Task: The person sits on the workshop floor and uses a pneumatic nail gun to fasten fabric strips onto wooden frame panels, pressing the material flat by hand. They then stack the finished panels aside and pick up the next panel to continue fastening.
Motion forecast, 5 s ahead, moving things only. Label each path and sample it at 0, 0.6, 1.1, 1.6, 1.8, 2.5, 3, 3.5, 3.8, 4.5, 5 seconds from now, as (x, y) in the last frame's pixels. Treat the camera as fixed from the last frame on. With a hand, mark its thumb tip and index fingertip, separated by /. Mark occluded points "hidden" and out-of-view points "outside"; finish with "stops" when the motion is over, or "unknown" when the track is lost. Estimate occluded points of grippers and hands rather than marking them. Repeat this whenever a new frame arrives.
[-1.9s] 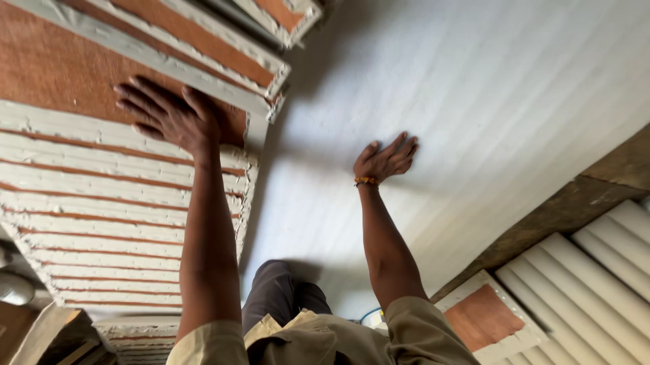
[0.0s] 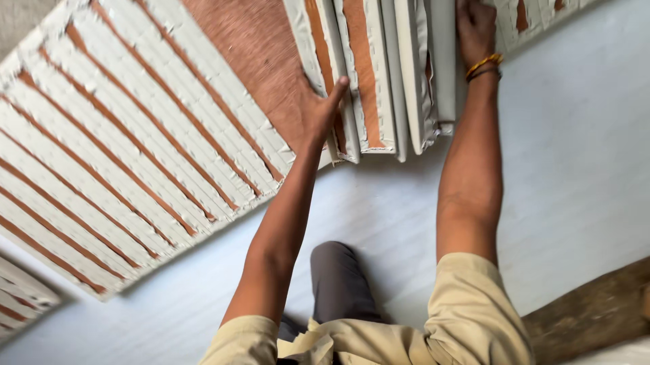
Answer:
bundle of upholstered slats: (381, 71) (351, 65) (216, 173) (160, 204) (159, 201) (182, 239) stops
fabric-wrapped wooden slat: hidden hidden hidden hidden hidden hidden (176, 260) (176, 260) (143, 255) (160, 256) (227, 270)
left hand: (345, 84)/(304, 62) (322, 110)/(301, 87) (198, 225)/(181, 197) (162, 237)/(149, 225) (189, 281)/(176, 276) (250, 343)/(233, 347) (247, 336)/(228, 342) (241, 334)/(220, 345) (232, 340)/(215, 351) (232, 344)/(213, 358) (185, 364)/(177, 364)
right hand: outside (418, 43)/(395, 46) (270, 170)/(265, 148) (226, 174)/(225, 173) (231, 171)/(235, 164) (301, 203)/(310, 189) (391, 295)/(398, 291) (354, 254)/(372, 253) (180, 291)/(175, 275) (186, 294)/(182, 265) (276, 294)/(269, 281)

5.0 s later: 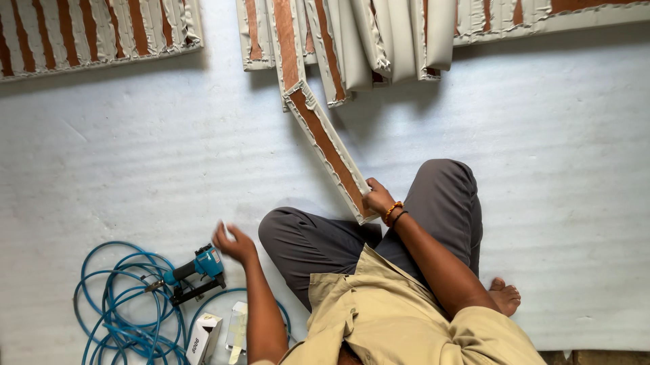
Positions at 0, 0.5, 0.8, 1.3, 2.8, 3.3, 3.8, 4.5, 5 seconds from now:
fabric-wrapped wooden slat: (328, 152) (301, 166) (292, 170) (292, 168) (528, 81) (517, 114) stops
fabric-wrapped wooden slat: hidden hidden hidden hidden hidden (448, 57) (454, 74) (457, 42) (449, 37)
left hand: (230, 219)/(220, 215) (271, 155)/(281, 150) (294, 173)/(280, 167) (293, 179)/(277, 167) (340, 136)/(337, 134) (284, 162)/(239, 171) (285, 166)/(233, 179) stops
right hand: (365, 202)/(360, 188) (357, 208)/(345, 192) (343, 206)/(342, 189) (341, 203)/(340, 185) (497, 124)/(516, 106) (464, 49)/(463, 42) (463, 100)/(472, 89) (436, 73)/(468, 38) (446, 74)/(445, 43)

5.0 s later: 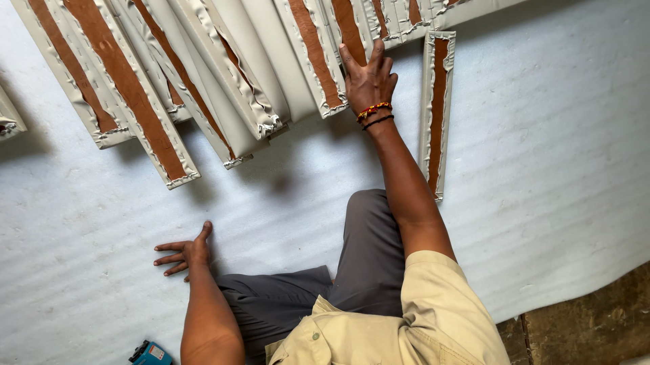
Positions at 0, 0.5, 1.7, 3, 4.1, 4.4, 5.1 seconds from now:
fabric-wrapped wooden slat: (348, 28) (345, 26) (485, 116) (468, 132) stops
fabric-wrapped wooden slat: (313, 53) (313, 53) (313, 53) (514, 124) (509, 133) stops
fabric-wrapped slat with thin wood gap: (232, 63) (232, 63) (232, 63) (232, 63) (232, 63) (214, 57) (348, 83)
right hand: (354, 76)/(344, 43) (358, 79)/(338, 44) (471, 149)/(494, 128) (479, 172)/(520, 162) (215, 125)/(237, 74) (228, 115)/(238, 81) (355, 142)/(348, 121)

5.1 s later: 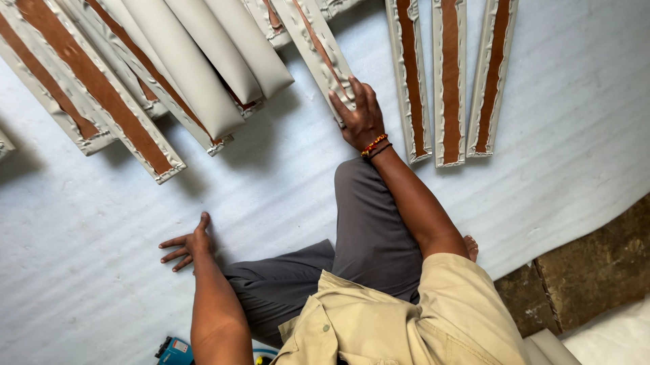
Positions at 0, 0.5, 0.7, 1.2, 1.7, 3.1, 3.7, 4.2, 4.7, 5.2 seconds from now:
fabric-wrapped slat with thin wood gap: (320, 51) (316, 52) (315, 53) (314, 53) (312, 58) (234, 214) (225, 225) stops
fabric-wrapped wooden slat: (155, 73) (155, 73) (155, 73) (155, 73) (155, 73) (155, 73) (155, 73) (155, 73) (157, 104) (130, 183)
left hand: (207, 211)/(158, 249) (207, 214)/(157, 251) (207, 215)/(158, 252) (206, 216)/(156, 254) (209, 216)/(159, 252) (201, 208)/(179, 238) (209, 204)/(182, 237) (210, 203)/(183, 236) (210, 202)/(183, 235) (200, 204)/(176, 235)
right hand: (341, 114)/(329, 91) (308, 124)/(316, 81) (301, 61)/(329, 38) (313, 32)/(324, 22) (322, 48)/(326, 31) (272, 209)/(268, 194) (221, 168)/(223, 156) (229, 145)/(237, 155) (219, 135)/(218, 140) (254, 208)/(249, 200)

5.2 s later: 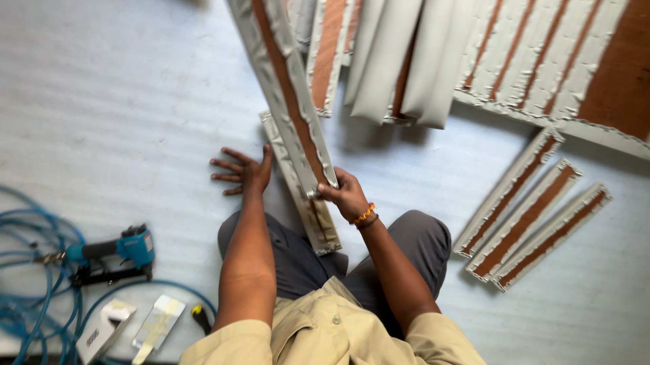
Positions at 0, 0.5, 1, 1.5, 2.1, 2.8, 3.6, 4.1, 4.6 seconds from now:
fabric-wrapped slat with thin wood gap: (303, 193) (303, 193) (303, 193) (303, 193) (303, 193) (296, 168) (280, 124) (280, 118) (280, 118)
fabric-wrapped wooden slat: (284, 91) (225, 166) (255, 223) (294, 273) (291, 277) (228, 163) (250, 139) (254, 142) (259, 146)
fabric-wrapped wooden slat: (329, 53) (329, 53) (329, 53) (329, 53) (329, 53) (329, 53) (329, 53) (319, 76) (324, 70)
left hand: (270, 142)/(221, 147) (232, 170)/(222, 154) (269, 229)/(245, 200) (283, 271)/(270, 236) (277, 259)/(270, 229) (217, 148)/(213, 133) (257, 133)/(225, 121) (266, 161)/(249, 143) (283, 173)/(282, 159)
right hand: (320, 186)/(318, 175) (298, 226)/(299, 214) (291, 243)/(300, 212) (307, 261)/(308, 250) (304, 261)/(306, 249) (305, 207)/(324, 186) (299, 154)/(308, 135) (321, 96)/(318, 94) (330, 117)/(335, 106)

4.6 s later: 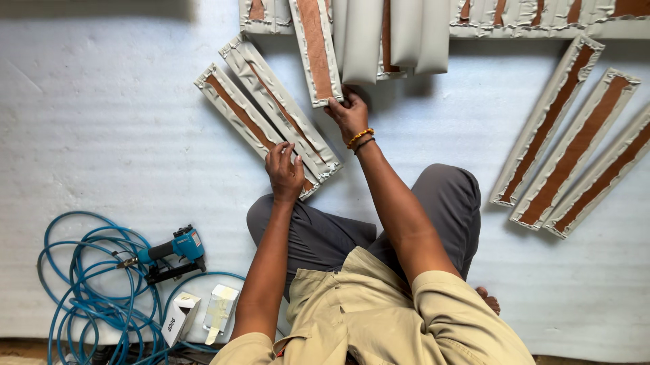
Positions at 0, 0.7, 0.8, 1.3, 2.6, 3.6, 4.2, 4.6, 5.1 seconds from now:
fabric-wrapped wooden slat: (362, 41) (356, 40) (350, 42) (347, 59) (384, 142) (277, 196) (411, 102) (511, 116) (488, 114)
left hand: (298, 157)/(293, 144) (315, 127)/(312, 114) (327, 107)/(324, 97) (347, 114)/(343, 111) (309, 211)/(291, 195) (287, 192)/(269, 174) (332, 187)/(325, 156) (290, 206)/(300, 199) (289, 215)/(311, 227)
right hand: (327, 91)/(332, 80) (349, 96)/(355, 95) (350, 105)/(351, 102) (358, 109)/(372, 95) (375, 164)/(371, 149) (341, 243)/(351, 229) (405, 189)/(449, 177) (462, 139)/(510, 115) (443, 148)/(483, 129)

